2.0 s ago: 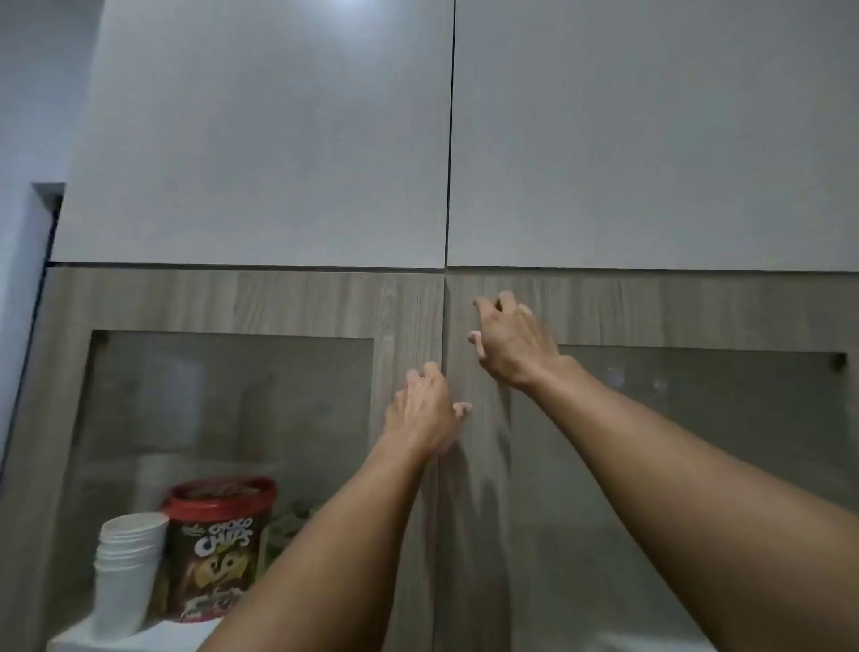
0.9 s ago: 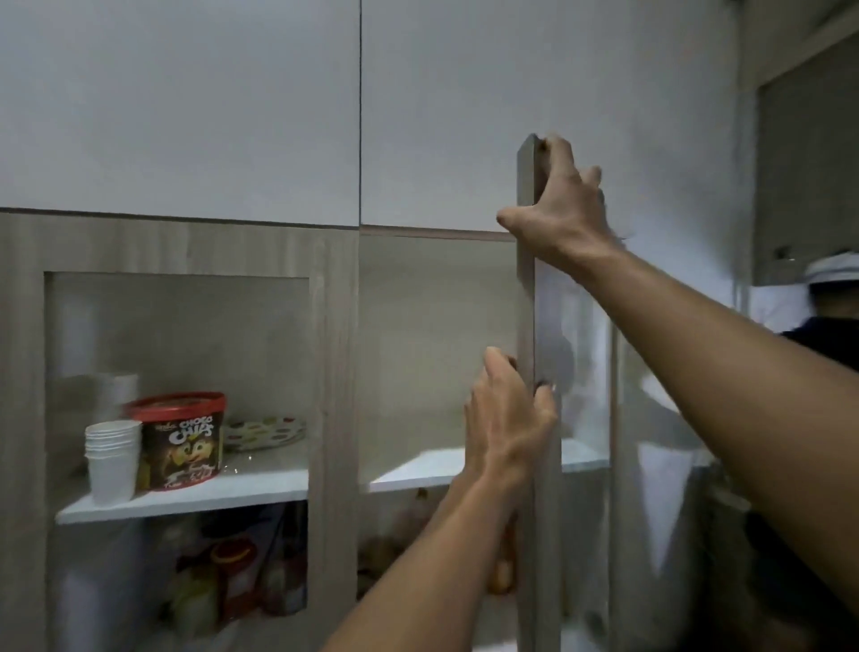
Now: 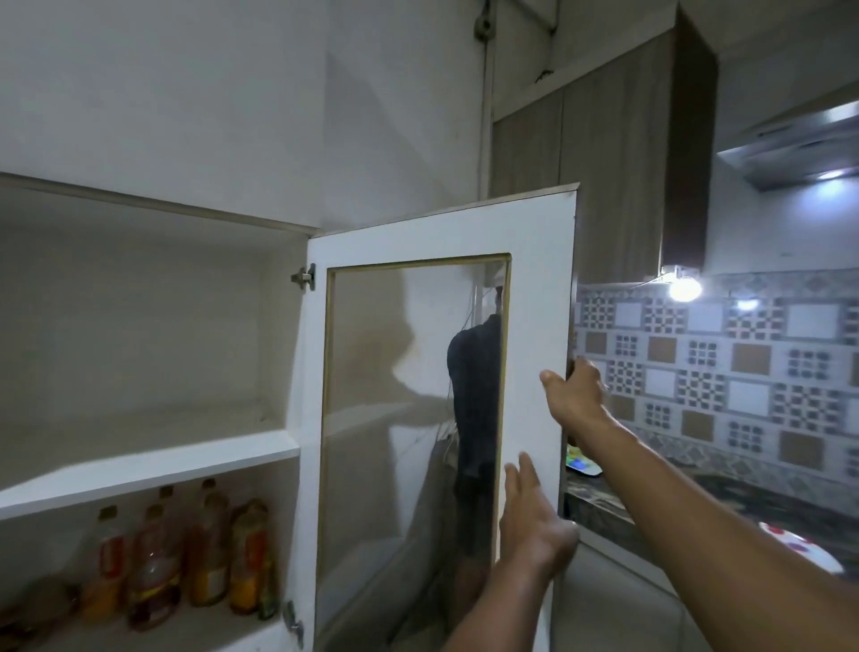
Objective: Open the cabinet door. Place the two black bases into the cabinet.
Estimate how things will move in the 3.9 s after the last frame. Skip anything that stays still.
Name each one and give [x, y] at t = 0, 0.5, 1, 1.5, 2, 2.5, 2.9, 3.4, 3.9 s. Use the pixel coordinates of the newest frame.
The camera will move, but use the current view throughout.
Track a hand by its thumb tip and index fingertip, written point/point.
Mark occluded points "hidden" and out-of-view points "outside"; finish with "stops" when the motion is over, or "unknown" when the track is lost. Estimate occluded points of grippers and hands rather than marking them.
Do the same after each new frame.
round black kettle base: hidden hidden hidden hidden hidden hidden outside [12, 451] [65, 440]
round black kettle base: hidden hidden outside outside outside outside outside [155, 435] [161, 431]
left hand: [572, 522]/[521, 444] [463, 487]/[429, 430] outside unknown
right hand: [542, 369]/[555, 371] [460, 358]/[470, 335] outside outside outside outside outside [125, 478]/[152, 421] [135, 453]/[164, 425]

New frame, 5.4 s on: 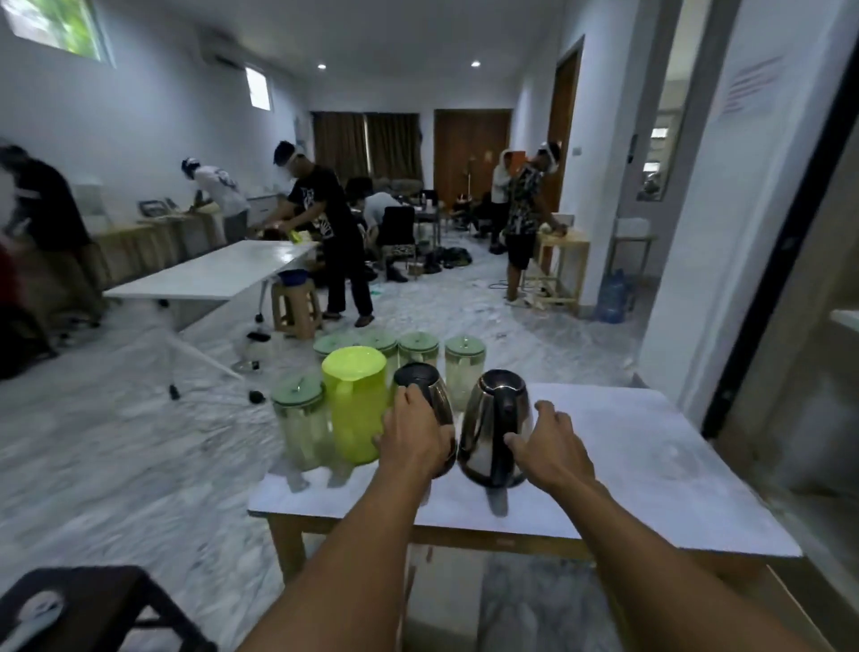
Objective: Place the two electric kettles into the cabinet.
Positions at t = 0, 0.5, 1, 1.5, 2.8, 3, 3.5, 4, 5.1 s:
steel electric kettle: [424, 417] [419, 409] [522, 358] hidden hidden hidden hidden hidden hidden
steel electric kettle: [495, 428] [493, 424] [664, 414] hidden hidden hidden hidden hidden hidden
left hand: [453, 423]/[414, 391] [430, 406]/[418, 411] [553, 325]/[547, 342] unknown
right hand: [506, 432]/[537, 410] [487, 414]/[496, 428] [660, 383]/[674, 402] unknown

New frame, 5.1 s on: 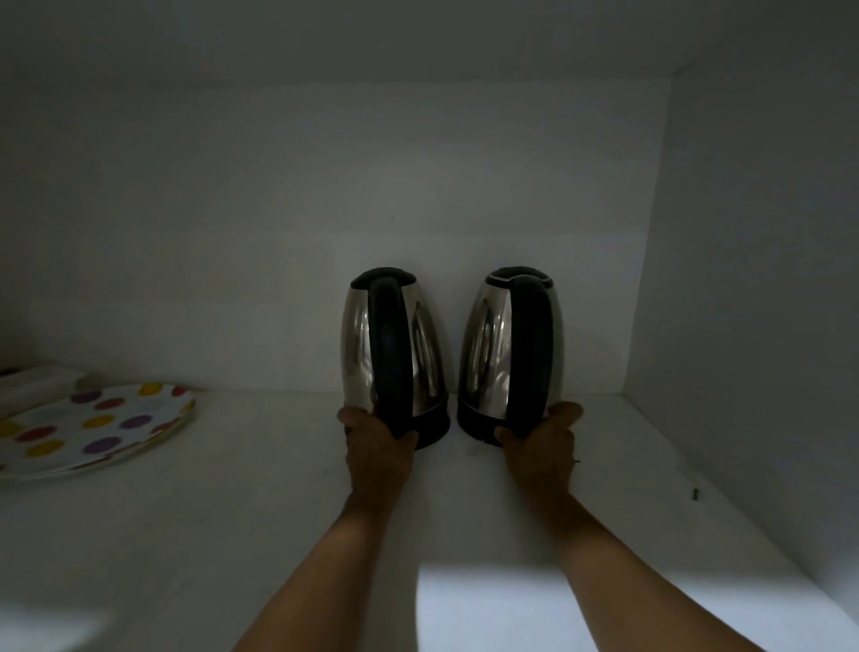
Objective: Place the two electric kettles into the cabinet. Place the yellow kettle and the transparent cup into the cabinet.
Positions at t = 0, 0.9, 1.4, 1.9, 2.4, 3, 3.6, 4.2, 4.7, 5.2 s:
yellow plastic pitcher: hidden hidden hidden hidden hidden hidden hidden hidden [259, 414] [292, 348]
transparent cup with green lid: hidden hidden hidden hidden hidden hidden hidden hidden [144, 410] [181, 374]
left hand: [415, 433]/[369, 417] outside unknown
right hand: [494, 433]/[552, 411] outside unknown

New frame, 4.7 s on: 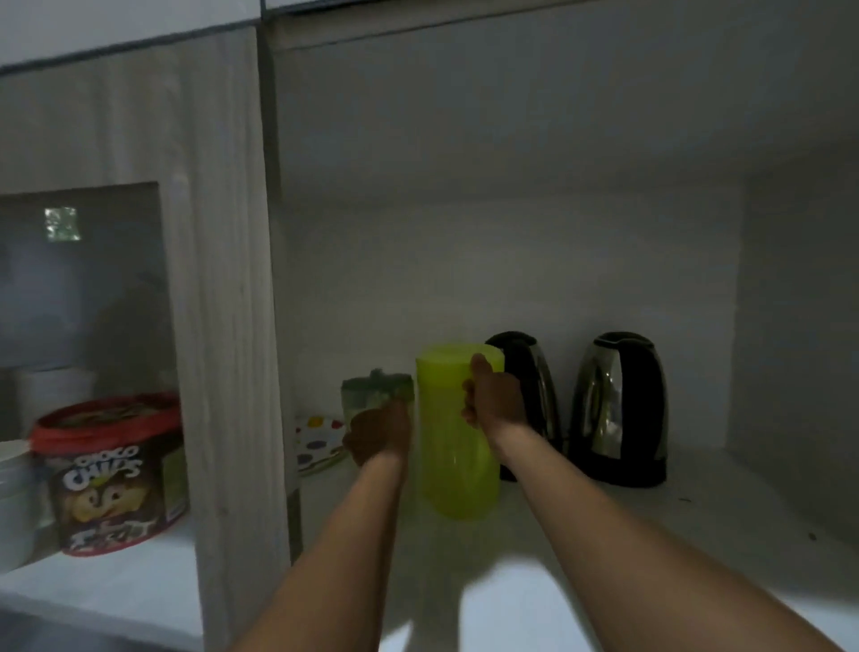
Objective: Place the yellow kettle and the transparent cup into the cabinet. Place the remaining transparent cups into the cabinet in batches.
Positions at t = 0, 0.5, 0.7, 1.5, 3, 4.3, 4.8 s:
yellow plastic pitcher: [459, 429] [445, 393] [440, 389] stops
transparent cup with green lid: [378, 423] [367, 408] [377, 402] stops
left hand: [390, 394]/[391, 424] [386, 384]/[363, 398] [395, 381]/[360, 384] [417, 383]/[373, 381] unknown
right hand: [477, 357]/[468, 389] [438, 334]/[434, 365] [444, 333]/[442, 362] [453, 352]/[471, 366] unknown

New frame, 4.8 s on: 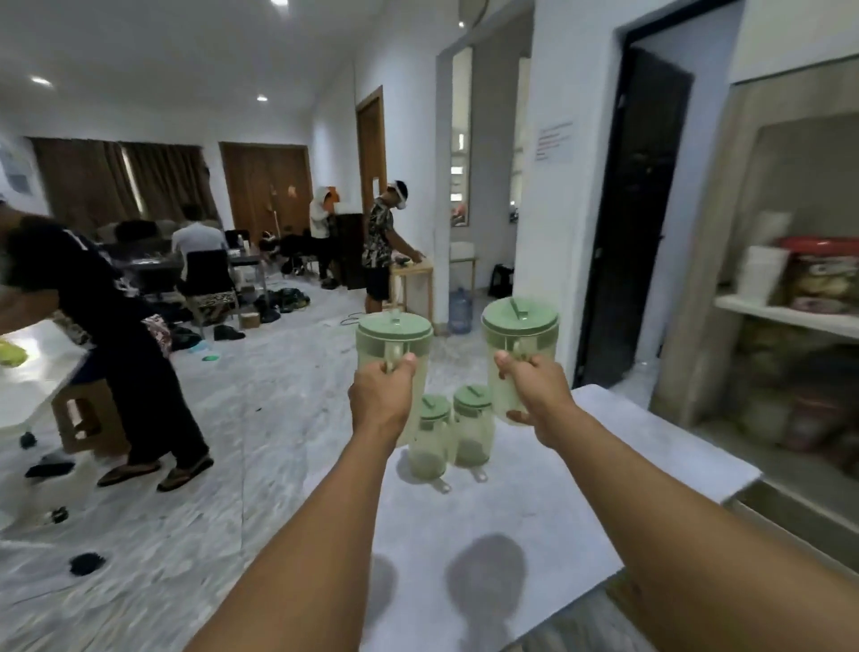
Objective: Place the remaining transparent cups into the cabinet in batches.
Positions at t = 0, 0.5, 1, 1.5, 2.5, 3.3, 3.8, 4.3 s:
transparent cup with green lid: [393, 374] [835, 345] outside outside outside hidden hidden hidden
transparent cup with green lid: [521, 359] outside outside outside outside hidden hidden hidden
left hand: [406, 350]/[407, 377] outside/[842, 348] outside outside outside outside [530, 378]/[497, 386] [475, 420]/[454, 437]
right hand: [499, 353]/[503, 361] outside outside outside outside outside [588, 382]/[581, 379] [483, 413]/[488, 431]

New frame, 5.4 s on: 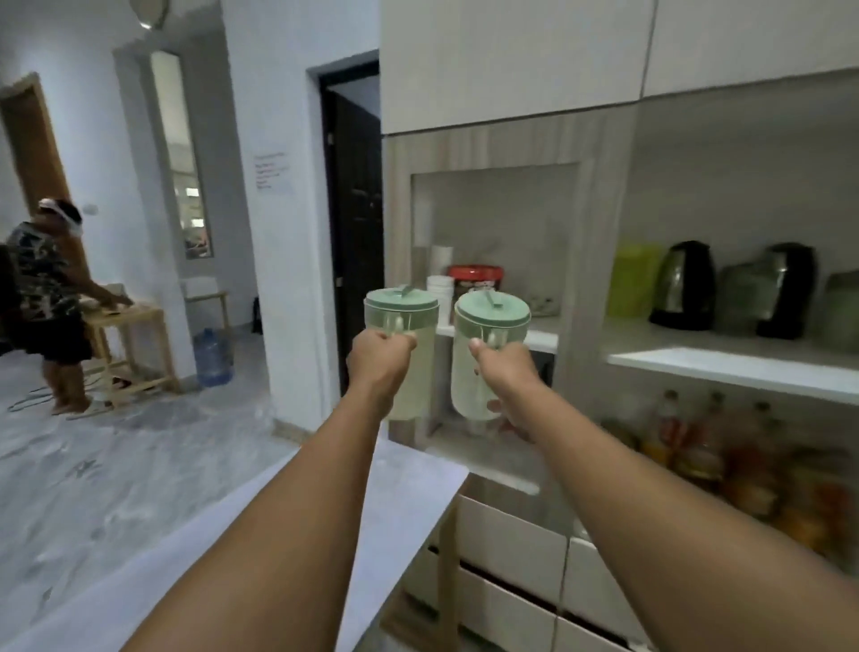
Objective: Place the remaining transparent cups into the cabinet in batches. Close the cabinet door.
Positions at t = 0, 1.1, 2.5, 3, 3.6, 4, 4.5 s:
transparent cup with green lid: [401, 352] [641, 297] [612, 282] [606, 282] hidden hidden hidden
transparent cup with green lid: [489, 355] [700, 300] [667, 282] [655, 277] hidden hidden hidden
left hand: [413, 333]/[409, 341] [648, 289]/[641, 299] [632, 274]/[612, 281] [651, 281]/[623, 276] outside outside unknown
right hand: [471, 338]/[481, 350] [686, 285]/[687, 301] [654, 269]/[657, 280] [703, 270]/[710, 284] outside unknown

